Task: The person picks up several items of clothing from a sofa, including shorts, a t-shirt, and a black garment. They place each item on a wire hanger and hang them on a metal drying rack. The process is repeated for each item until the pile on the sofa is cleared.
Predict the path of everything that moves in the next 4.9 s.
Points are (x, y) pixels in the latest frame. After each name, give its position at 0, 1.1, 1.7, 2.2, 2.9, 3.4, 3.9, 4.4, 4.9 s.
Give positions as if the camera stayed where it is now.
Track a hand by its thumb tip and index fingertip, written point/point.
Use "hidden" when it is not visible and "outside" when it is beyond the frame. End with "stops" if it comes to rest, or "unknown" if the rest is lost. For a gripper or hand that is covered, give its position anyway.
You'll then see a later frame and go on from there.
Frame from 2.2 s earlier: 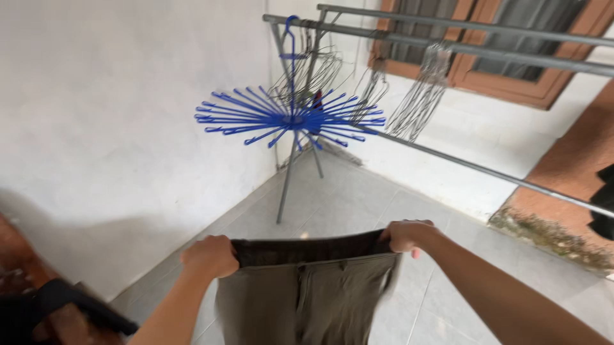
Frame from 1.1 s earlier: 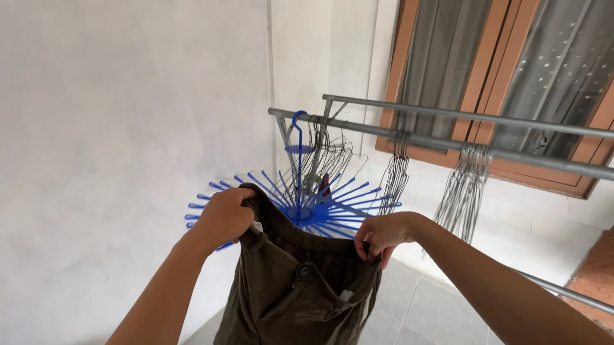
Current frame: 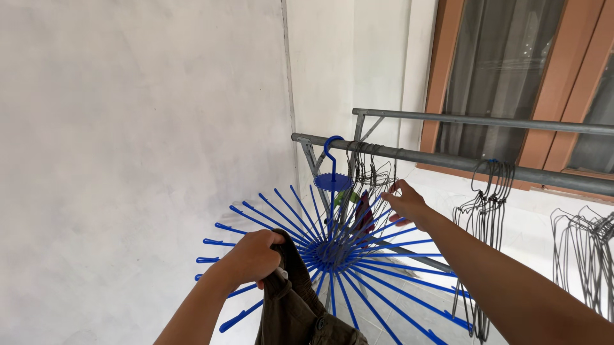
olive green shorts: (299, 311) outside outside outside outside outside outside hidden hidden
dark wire hanger: (389, 196) (406, 207) (366, 214) (471, 246) outside outside outside outside outside
left hand: (269, 261)/(283, 245) outside outside outside outside outside outside outside outside
right hand: (385, 193)/(393, 192) (428, 196)/(417, 193) (371, 204)/(373, 207) (474, 210)/(468, 205) outside outside outside outside unknown

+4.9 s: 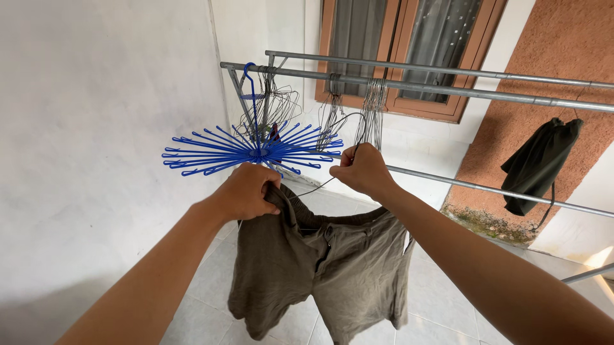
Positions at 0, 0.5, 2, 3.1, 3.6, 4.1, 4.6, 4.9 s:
olive green shorts: (319, 264) (333, 263) (513, 257) (523, 157) (538, 128) (564, 99) (534, 155) (540, 159)
dark wire hanger: (336, 196) (354, 185) (525, 192) (527, 111) (514, 77) (534, 60) (521, 123) (534, 122)
left hand: (277, 217)/(277, 190) (323, 190)/(318, 175) (502, 196)/(509, 195) (523, 112)/(526, 105) (517, 94)/(515, 89) (465, 154)/(459, 160) unknown
right hand: (336, 172)/(352, 177) (345, 159)/(356, 162) outside/(602, 181) (539, 99)/(537, 114) (525, 75)/(522, 81) (548, 59)/(543, 63) (526, 122)/(524, 126) (538, 125)/(538, 128)

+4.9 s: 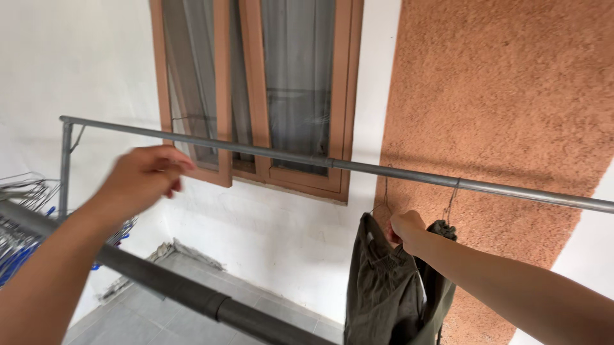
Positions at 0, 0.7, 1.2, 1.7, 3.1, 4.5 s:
olive green shorts: (384, 287) (390, 285) (391, 314) hidden hidden hidden
dark wire hanger: (386, 213) (406, 216) hidden hidden hidden hidden
left hand: (180, 170)/(190, 171) (286, 234)/(291, 225) (272, 220)/(288, 209) outside unknown
right hand: (393, 218)/(390, 224) (406, 239)/(411, 243) (307, 205)/(304, 205) outside unknown

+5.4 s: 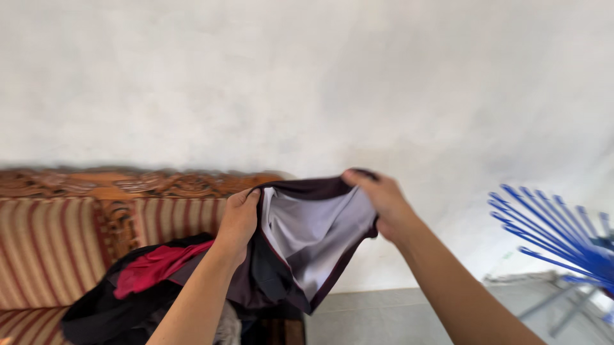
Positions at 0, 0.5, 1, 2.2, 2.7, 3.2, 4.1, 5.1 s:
pale lilac t-shirt with red collar: (297, 240) outside outside outside outside outside outside outside
left hand: (258, 190)/(273, 191) (497, 249)/(471, 258) outside outside outside outside outside outside
right hand: (347, 176)/(345, 178) (490, 299)/(474, 290) outside outside outside outside outside outside

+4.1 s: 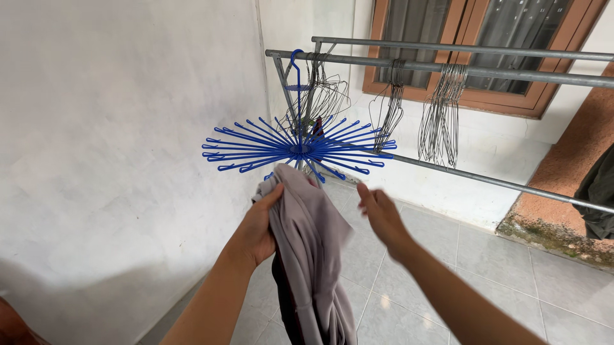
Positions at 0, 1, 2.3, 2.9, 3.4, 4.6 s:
pale lilac t-shirt with red collar: (309, 254) (319, 278) (298, 258) (343, 271) (342, 263) (314, 270)
left hand: (280, 185)/(303, 189) (273, 265)/(268, 256) (289, 220)/(269, 194) (316, 236)/(316, 247) (315, 203)/(325, 207) (260, 200)/(271, 207)
right hand: (359, 188)/(355, 206) (340, 170)/(333, 179) (336, 187)/(321, 190) (382, 170)/(369, 172) (385, 199)/(375, 201) (421, 192)/(418, 183)

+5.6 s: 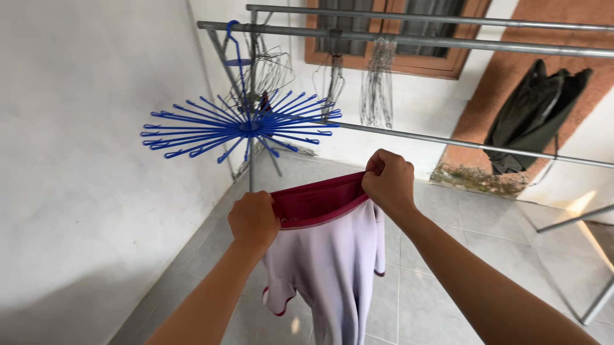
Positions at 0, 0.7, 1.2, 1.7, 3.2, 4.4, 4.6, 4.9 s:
pale lilac t-shirt with red collar: (326, 259) (388, 201) (403, 156) (402, 161) (429, 236) (518, 196) (533, 169) (523, 152)
silver wire hanger: hidden hidden hidden (391, 95) (442, 166) (519, 137) (521, 110) (516, 89)
left hand: (275, 212)/(273, 208) (358, 158)/(362, 146) (392, 125)/(391, 116) (387, 135)/(384, 127) (409, 183)/(414, 160) (483, 167)/(472, 172) (507, 149)/(494, 156) (524, 137)/(516, 142)
right hand: (379, 176)/(372, 174) (431, 154)/(426, 154) (398, 80)/(395, 72) (397, 67)/(395, 71) (476, 153)/(481, 150) (529, 74)/(531, 74) (530, 55)/(534, 55) (526, 47)/(527, 49)

